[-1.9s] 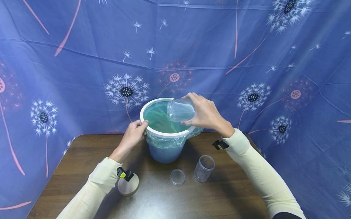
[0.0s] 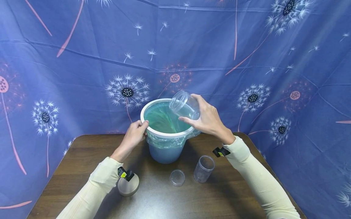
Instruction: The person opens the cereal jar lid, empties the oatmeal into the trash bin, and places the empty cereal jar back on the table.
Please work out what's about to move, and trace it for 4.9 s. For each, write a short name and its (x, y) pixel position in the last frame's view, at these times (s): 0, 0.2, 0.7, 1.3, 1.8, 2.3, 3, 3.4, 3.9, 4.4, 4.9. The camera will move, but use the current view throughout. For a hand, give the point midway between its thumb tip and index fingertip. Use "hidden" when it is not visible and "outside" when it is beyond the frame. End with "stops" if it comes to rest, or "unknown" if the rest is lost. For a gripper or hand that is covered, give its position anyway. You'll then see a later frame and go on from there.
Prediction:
wide clear plastic cereal jar: (185, 106) (186, 107) (188, 108) (193, 109) (194, 113) (195, 117) (196, 122) (193, 130) (186, 143) (180, 156) (170, 166)
right hand: (189, 107) (190, 107) (190, 108) (194, 108) (195, 113) (195, 117) (196, 121) (192, 130) (185, 143) (178, 156) (168, 166)

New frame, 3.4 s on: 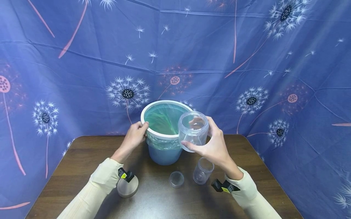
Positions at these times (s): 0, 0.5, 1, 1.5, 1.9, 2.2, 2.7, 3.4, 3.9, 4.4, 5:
wide clear plastic cereal jar: (194, 131) (187, 143) (180, 157) (170, 166) (165, 171) (162, 172) (158, 173) (155, 174) stops
right hand: (192, 131) (185, 144) (179, 157) (169, 167) (163, 171) (160, 172) (157, 174) (154, 175) stops

